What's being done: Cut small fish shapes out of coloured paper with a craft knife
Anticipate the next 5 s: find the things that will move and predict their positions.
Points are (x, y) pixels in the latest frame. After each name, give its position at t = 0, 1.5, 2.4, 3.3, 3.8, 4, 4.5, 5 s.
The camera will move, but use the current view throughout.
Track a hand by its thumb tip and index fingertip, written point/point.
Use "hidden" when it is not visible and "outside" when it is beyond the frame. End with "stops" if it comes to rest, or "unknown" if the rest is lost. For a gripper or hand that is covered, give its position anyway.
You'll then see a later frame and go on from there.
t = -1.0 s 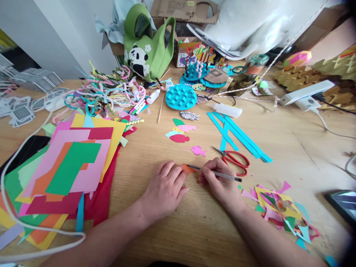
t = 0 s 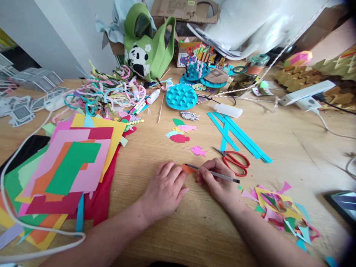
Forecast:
left hand: (186, 188)/(188, 174) (187, 188)/(189, 174) (187, 188)/(188, 174) (183, 184)/(185, 174) (180, 180)/(187, 170) (177, 179)/(186, 170) stops

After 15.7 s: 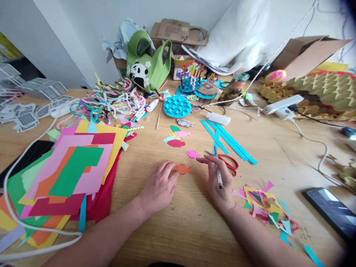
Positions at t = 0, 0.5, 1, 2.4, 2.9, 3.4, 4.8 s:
grey pen-like craft tool with black tip: (217, 169) (198, 166) (200, 162) (199, 178) (200, 183) (199, 183) (200, 186)
orange paper fish: (182, 169) (181, 168) (183, 166) (192, 164) stops
left hand: (173, 181)/(181, 174) (174, 181)/(180, 174) (172, 175)/(182, 165) (170, 174)/(179, 164) (178, 190)/(183, 174) outside (148, 159)/(146, 151)
right hand: (209, 162)/(203, 158) (190, 169)/(186, 166) (194, 168)/(188, 162) (200, 188)/(187, 179) (199, 189)/(187, 181) stops

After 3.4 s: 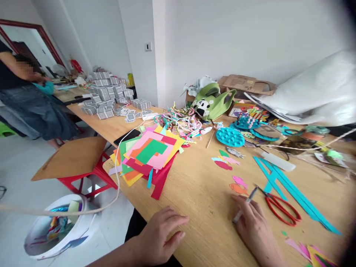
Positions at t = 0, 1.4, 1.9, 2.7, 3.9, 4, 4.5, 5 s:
grey pen-like craft tool with black tip: (245, 205) (247, 207) (256, 205) (255, 206) (249, 205) (247, 205) (260, 194) (251, 193)
red paper fish: (223, 165) (223, 165) (223, 165) (223, 166) (220, 185) stops
left hand: (181, 233)/(191, 223) (199, 165)/(199, 159) (219, 170)/(223, 166) (223, 173)/(222, 169) (221, 195)/(218, 190) (218, 195)/(219, 190) (216, 200)/(222, 194) (214, 198)/(221, 194)
right hand: (240, 211)/(231, 199) (243, 211)/(233, 199) (252, 209)/(241, 194) (250, 212)/(238, 195) (243, 206)/(233, 192) (240, 206)/(230, 191) (262, 188)/(244, 180) (242, 184)/(244, 191)

